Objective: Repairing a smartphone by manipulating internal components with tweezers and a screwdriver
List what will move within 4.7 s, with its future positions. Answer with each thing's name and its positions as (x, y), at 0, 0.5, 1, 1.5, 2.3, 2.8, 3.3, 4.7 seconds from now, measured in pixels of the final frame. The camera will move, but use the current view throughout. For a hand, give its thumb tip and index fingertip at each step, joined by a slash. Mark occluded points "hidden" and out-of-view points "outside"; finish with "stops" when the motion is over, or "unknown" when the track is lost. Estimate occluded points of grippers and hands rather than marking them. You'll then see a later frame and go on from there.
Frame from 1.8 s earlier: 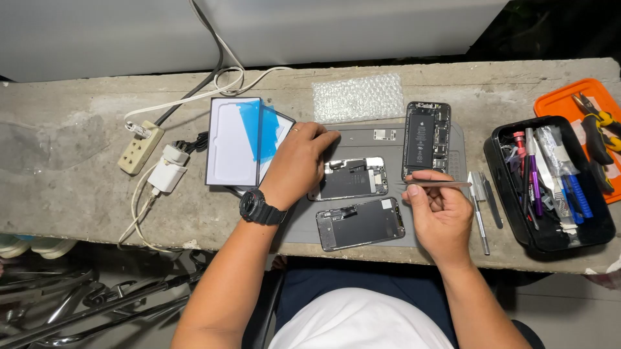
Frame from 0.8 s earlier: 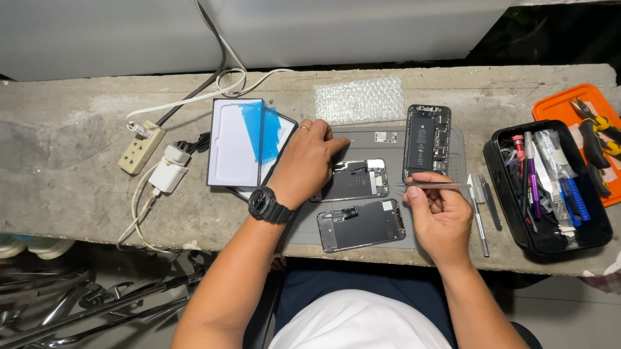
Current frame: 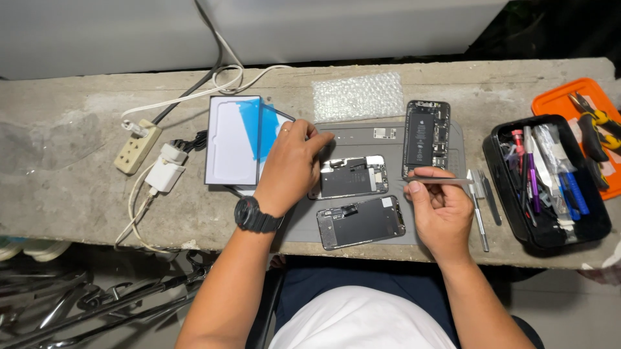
red precision screwdriver: (519, 145) (519, 145) (519, 145) (519, 145) (519, 145) (519, 145) (510, 132) (452, 195)
silver tweezers: (439, 180) (469, 169) (452, 179) (456, 174) stops
gold precision screwdriver: hidden (458, 219) (460, 211) (461, 204) (465, 209) stops
left hand: (312, 148)/(332, 140) (349, 192)/(362, 179) (346, 195)/(357, 182) (360, 203)/(370, 191) (371, 218)/(376, 198) (388, 216)/(394, 196) (406, 228)/(412, 209) (378, 236)/(376, 203)
right hand: (415, 180)/(417, 170) (462, 192)/(476, 170) (444, 201)/(452, 189) (458, 211)/(463, 199) (551, 217)/(545, 208) (556, 186)/(548, 176) (530, 138)/(515, 144) (441, 202)/(455, 183)

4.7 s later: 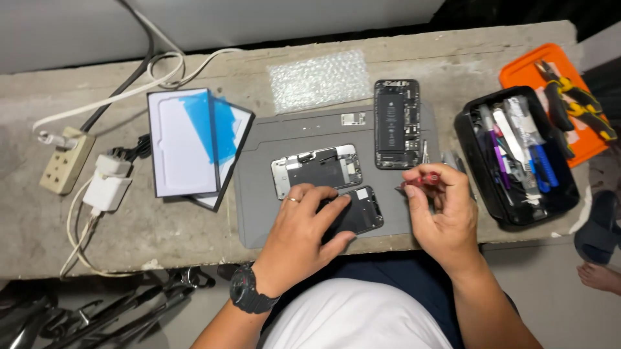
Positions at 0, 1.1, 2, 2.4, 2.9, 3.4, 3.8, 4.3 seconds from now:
red precision screwdriver: (421, 181) (415, 168) (386, 150) (389, 152) (387, 150) (381, 150) (380, 151) (374, 154)
left hand: (351, 231)/(346, 198) (357, 224)/(346, 185) (325, 187)/(328, 136) stops
right hand: (411, 190)/(423, 169) (403, 173)/(446, 141) (380, 155)/(405, 124) (382, 157)/(409, 127) (378, 156)/(401, 126) (373, 156)/(392, 126) (372, 154)/(391, 126) (362, 157)/(376, 131)

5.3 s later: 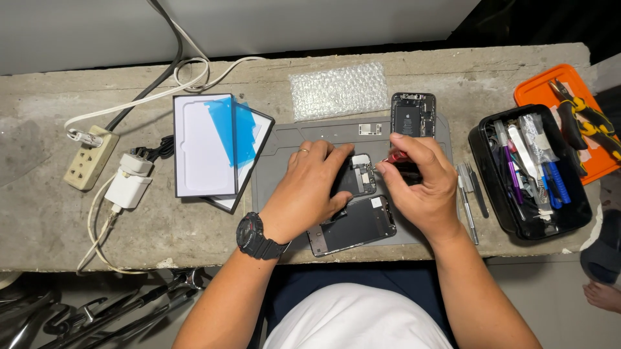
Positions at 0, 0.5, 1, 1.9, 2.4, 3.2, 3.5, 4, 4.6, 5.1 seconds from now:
red precision screwdriver: (396, 158) (396, 158) (396, 157) (407, 153) (428, 143) (383, 125) (383, 125) (385, 125) (395, 127) (393, 130)
left hand: (343, 197)/(346, 148) (342, 198)/(347, 150) (341, 197)/(345, 149) (342, 198)/(346, 150) (346, 195)/(347, 153) (327, 124)/(329, 123) (336, 130)/(337, 128) (343, 134)/(341, 134) (336, 129)/(338, 132) (328, 124)/(331, 125)
right hand: (384, 161)/(395, 134) (387, 163)/(397, 133) (383, 161)/(399, 132) (393, 160)/(427, 122) (414, 143)/(461, 114) (377, 125)/(400, 101) (377, 125)/(398, 103) (377, 125)/(401, 104) (387, 125)/(411, 106) (385, 129)/(408, 111)

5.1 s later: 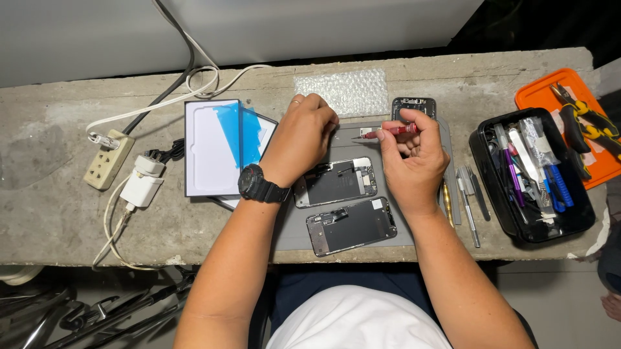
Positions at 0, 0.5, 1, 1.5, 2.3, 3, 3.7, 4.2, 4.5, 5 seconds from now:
red precision screwdriver: (391, 132) (394, 139) (414, 171) (409, 203) (414, 202) (432, 219) (459, 211) (467, 230) stops
left hand: (330, 126)/(333, 127) (326, 133)/(325, 127) (338, 132)/(333, 127) (334, 134)/(330, 133) (341, 201)/(343, 190) (384, 180)/(377, 171) (400, 172)/(390, 166) (375, 192)/(372, 182) (367, 209)/(368, 195) (357, 222)/(357, 210)
right hand: (383, 130)/(405, 113) (389, 136)/(406, 134) (409, 164)/(425, 167) (412, 203)/(409, 202) (411, 202)/(407, 196) (421, 220)/(423, 210) (439, 213)/(448, 204) (488, 220)/(483, 214) (456, 211)/(458, 205) (496, 222)/(491, 214)

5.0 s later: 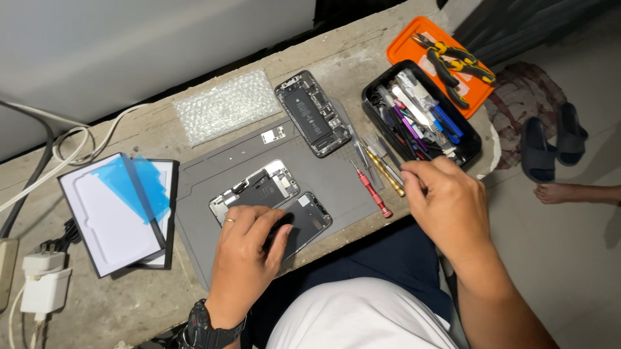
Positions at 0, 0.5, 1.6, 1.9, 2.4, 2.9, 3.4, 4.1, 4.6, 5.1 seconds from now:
dark metal tweezers: (390, 153) hidden hidden (359, 150) (324, 186) (324, 187) (325, 188) (326, 186) (327, 193) (336, 169)
phone screen assembly with silver end plates: (254, 194) (254, 194) (254, 194) (254, 194) (254, 194) (262, 191) (263, 191) (255, 195) (243, 202) (247, 199)
left hand: (286, 227)/(283, 214) (298, 225)/(294, 214) (281, 232)/(275, 220) (275, 235)/(267, 223) (266, 212)/(253, 176) (269, 213)/(255, 165) (269, 215)/(254, 167) (275, 219)/(254, 163) (276, 223)/(255, 166) (279, 216)/(259, 163)
right hand: (410, 174)/(404, 168) (393, 153)/(386, 143) (377, 140)/(386, 141) (364, 151)/(365, 155) (318, 185)/(312, 173) (317, 186)/(311, 177) (315, 187)/(309, 178) (335, 182)/(320, 176) (339, 200)/(313, 178) (336, 167)/(315, 157)

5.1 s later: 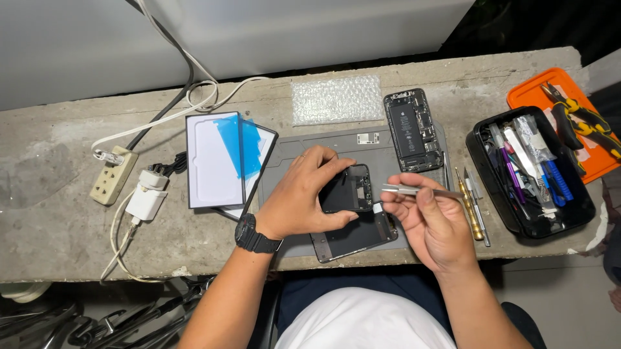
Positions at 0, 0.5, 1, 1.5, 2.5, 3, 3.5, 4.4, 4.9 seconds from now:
dark metal tweezers: (421, 192) (415, 179) (418, 181) (417, 182) (416, 183) (412, 185) (407, 186) (414, 185) (417, 186)
left hand: (355, 216)/(354, 163) (359, 214)/(358, 158) (362, 213)/(360, 159) (363, 214)/(361, 161) (364, 213)/(357, 160) (363, 212)/(356, 159) (364, 212)/(365, 166) (364, 212)/(360, 177) (360, 212)/(359, 176)
right hand: (422, 191)/(403, 174) (396, 181)/(404, 175) (398, 181)/(406, 176) (397, 184)/(406, 177) (397, 183)/(406, 177) (392, 187)/(401, 181) (387, 188)/(397, 182) (395, 188)/(403, 182) (399, 185)/(408, 179)

